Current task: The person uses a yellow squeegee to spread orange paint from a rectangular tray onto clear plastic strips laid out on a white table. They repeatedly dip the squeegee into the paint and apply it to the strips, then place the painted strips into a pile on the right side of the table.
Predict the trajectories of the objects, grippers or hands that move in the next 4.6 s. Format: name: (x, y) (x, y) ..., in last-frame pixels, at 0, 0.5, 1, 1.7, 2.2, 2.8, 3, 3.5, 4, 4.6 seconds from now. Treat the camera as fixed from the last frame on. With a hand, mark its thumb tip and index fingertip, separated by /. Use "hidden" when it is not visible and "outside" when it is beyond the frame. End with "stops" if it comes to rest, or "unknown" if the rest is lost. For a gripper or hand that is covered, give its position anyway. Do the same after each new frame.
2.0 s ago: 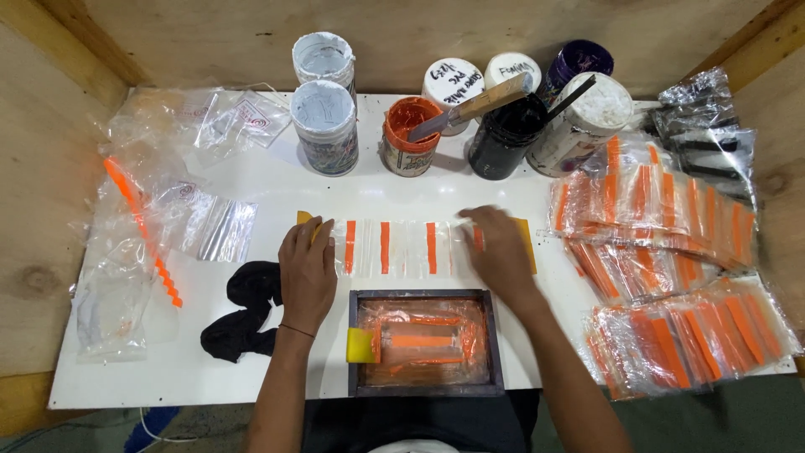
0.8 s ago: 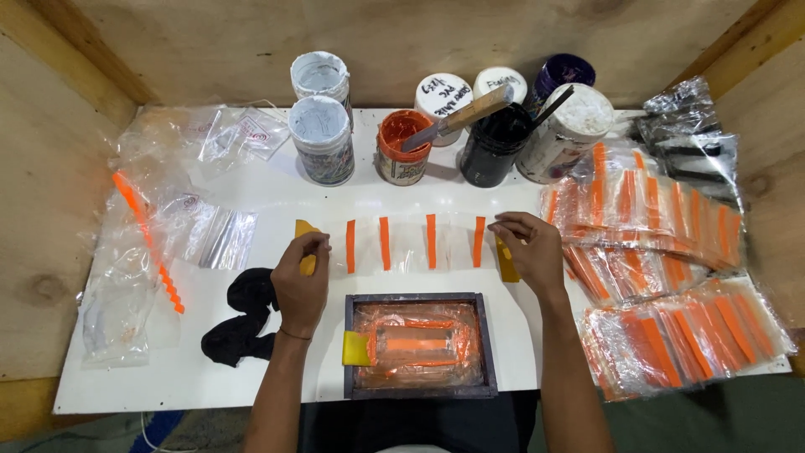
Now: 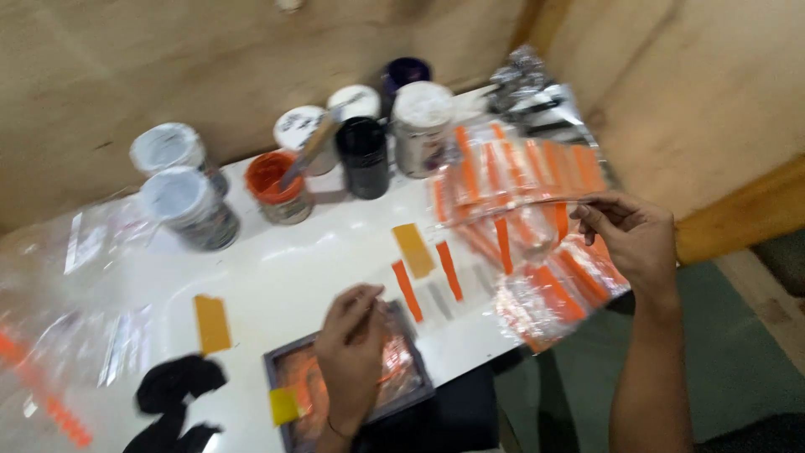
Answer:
clear plastic strip with orange stripes: (475, 258) (596, 257) (603, 255) (597, 257) (588, 259) (526, 329) stops
clear plastic strip: hidden hidden hidden hidden hidden hidden hidden hidden (135, 314) (114, 337)
left hand: (379, 307)/(381, 289) (519, 312)/(526, 291) (539, 305)/(538, 283) (537, 296)/(539, 281) (532, 306)/(534, 281) (390, 310)/(399, 301) (259, 296)/(261, 281) (117, 312)/(110, 304) (100, 333)/(98, 329) (78, 345)/(70, 344)
right hand: (580, 208)/(578, 202) (665, 201)/(661, 201) (653, 196)/(643, 191) (644, 201)/(630, 200) (640, 204)/(633, 198) (469, 236)/(438, 222) (365, 280)/(345, 274) (174, 302)/(162, 288) (161, 318)/(154, 299) (144, 334)/(135, 313)

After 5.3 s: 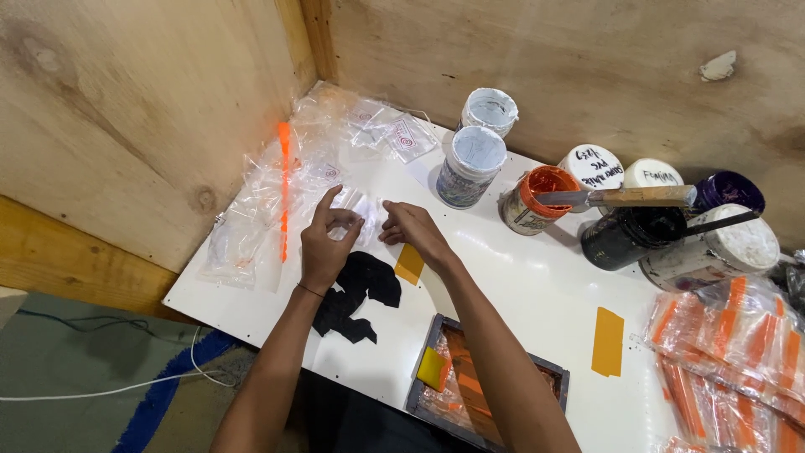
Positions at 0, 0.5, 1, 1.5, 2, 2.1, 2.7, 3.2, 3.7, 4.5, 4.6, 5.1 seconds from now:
clear plastic strip: (362, 216) (365, 221) (370, 226) (372, 229) (393, 234) (404, 239) (440, 258) (483, 278) (512, 289) (517, 297) stops
left hand: (358, 222)/(336, 185) (359, 223)/(361, 203) (376, 236)/(367, 212) (361, 232)/(368, 222) (368, 226)/(376, 220) (375, 228)/(384, 228) (374, 224)/(380, 225) (374, 226)/(380, 227) (424, 246)/(432, 241) (431, 268)/(438, 256) stops
right hand: (381, 200)/(381, 222) (362, 212)/(375, 228) (364, 218)/(378, 221) (387, 216)/(381, 221) (425, 235)/(422, 224) (436, 241)/(437, 225) (500, 274)/(501, 251) (563, 310)/(565, 279) (596, 304)/(614, 283) (581, 334)/(592, 307) stops

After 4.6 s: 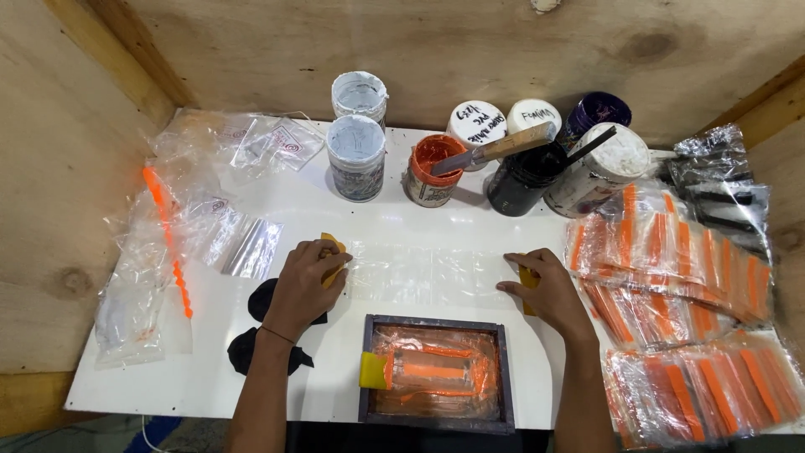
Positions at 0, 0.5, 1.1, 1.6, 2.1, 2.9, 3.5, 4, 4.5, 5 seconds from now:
clear plastic strip: (430, 273) (431, 275) (428, 275) (418, 279) (416, 274) (408, 283) stops
rectangular screen frame tray with orange paint: (435, 371) (435, 371) (435, 371) (435, 371) (434, 374) (393, 272) (371, 271) stops
left hand: (345, 271)/(349, 257) (348, 271)/(349, 256) (348, 271)/(349, 255) (344, 267)/(346, 254) (339, 261)/(342, 251) (339, 251)/(341, 238) (331, 247)/(328, 229) (331, 248)/(331, 233) (300, 250)/(302, 249) (299, 248)/(303, 240)
right hand: (503, 287)/(508, 257) (508, 284)/(512, 255) (512, 283)/(515, 253) (466, 298)/(460, 277) (428, 332)/(420, 320) (421, 262)/(433, 254) (404, 264)/(414, 260) (404, 267)/(415, 261) (413, 260)/(419, 255) (455, 252)/(452, 240)

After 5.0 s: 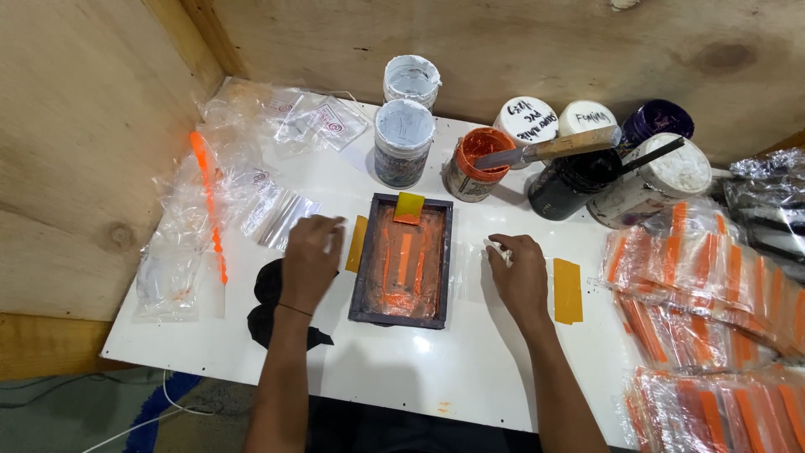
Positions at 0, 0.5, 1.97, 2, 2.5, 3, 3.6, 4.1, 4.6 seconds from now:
yellow squeegee: (409, 206) (409, 206) (406, 208) (404, 207) (403, 214) (411, 228) (404, 235) (402, 265) (396, 286)
left hand: (339, 228)/(344, 220) (359, 242)/(365, 231) (370, 237)/(374, 214) stops
right hand: (494, 250)/(492, 238) (491, 256)/(494, 240) (429, 204)/(421, 192) (426, 201)/(419, 189) (417, 218)/(415, 208) (432, 233)/(419, 229) (425, 236)/(414, 235) (428, 271)/(418, 270) (421, 295)/(414, 287)

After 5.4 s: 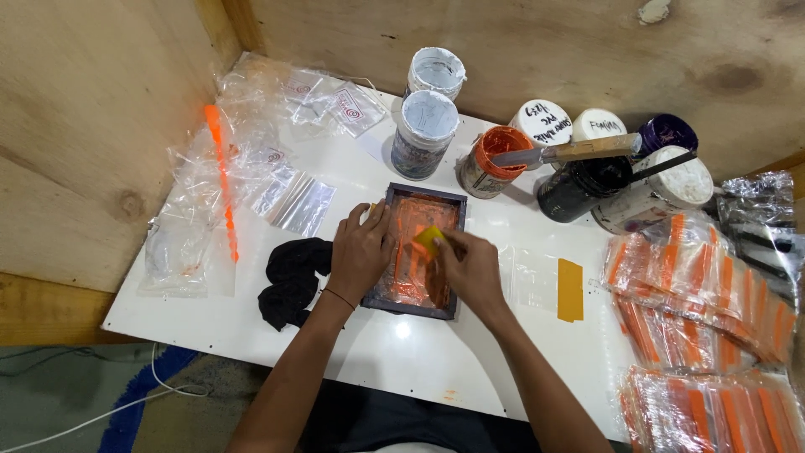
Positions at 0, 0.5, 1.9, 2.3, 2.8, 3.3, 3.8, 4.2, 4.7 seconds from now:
yellow squeegee: (428, 240) (419, 206) (411, 258) (408, 276) (428, 244) (424, 202) (434, 194) stops
right hand: (436, 240)/(435, 234) (424, 210)/(417, 203) (418, 271)/(411, 257) (417, 287)/(408, 276) (439, 246)/(434, 240) (431, 196)/(426, 193) (513, 235)/(510, 227) (535, 268)/(539, 251) (527, 273)/(530, 254)

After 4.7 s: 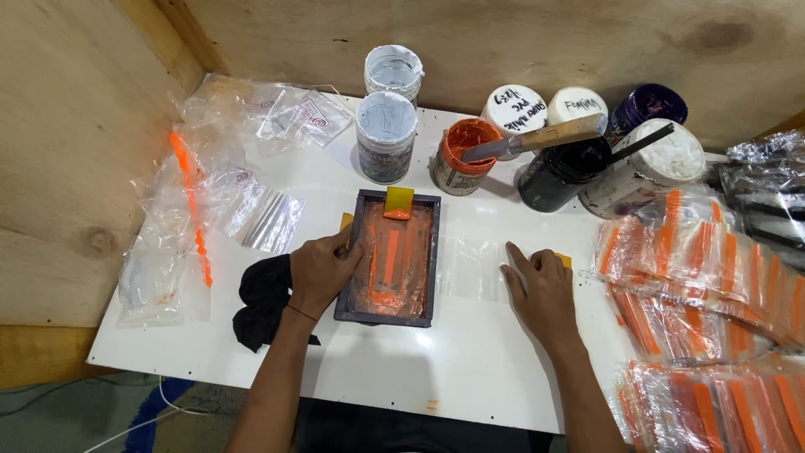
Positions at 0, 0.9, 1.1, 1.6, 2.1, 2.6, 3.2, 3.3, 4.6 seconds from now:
rectangular screen frame tray with orange paint: (390, 258) (388, 256) (388, 255) (388, 255) (387, 254) (386, 255) (387, 254) (386, 254) (426, 274)
left hand: (359, 240)/(350, 228) (355, 240)/(348, 227) (355, 239)/(348, 225) (354, 240)/(347, 226) (353, 239)/(347, 226) (352, 238)/(346, 226) (353, 238)/(345, 226) (353, 239)/(345, 226) (390, 255)/(383, 238)
right hand: (506, 269)/(509, 248) (505, 268)/(508, 247) (505, 268)/(509, 246) (504, 269)/(509, 247) (505, 268)/(509, 246) (505, 268)/(510, 247) (506, 268)/(510, 247) (506, 268)/(509, 246) (458, 283)/(482, 244)

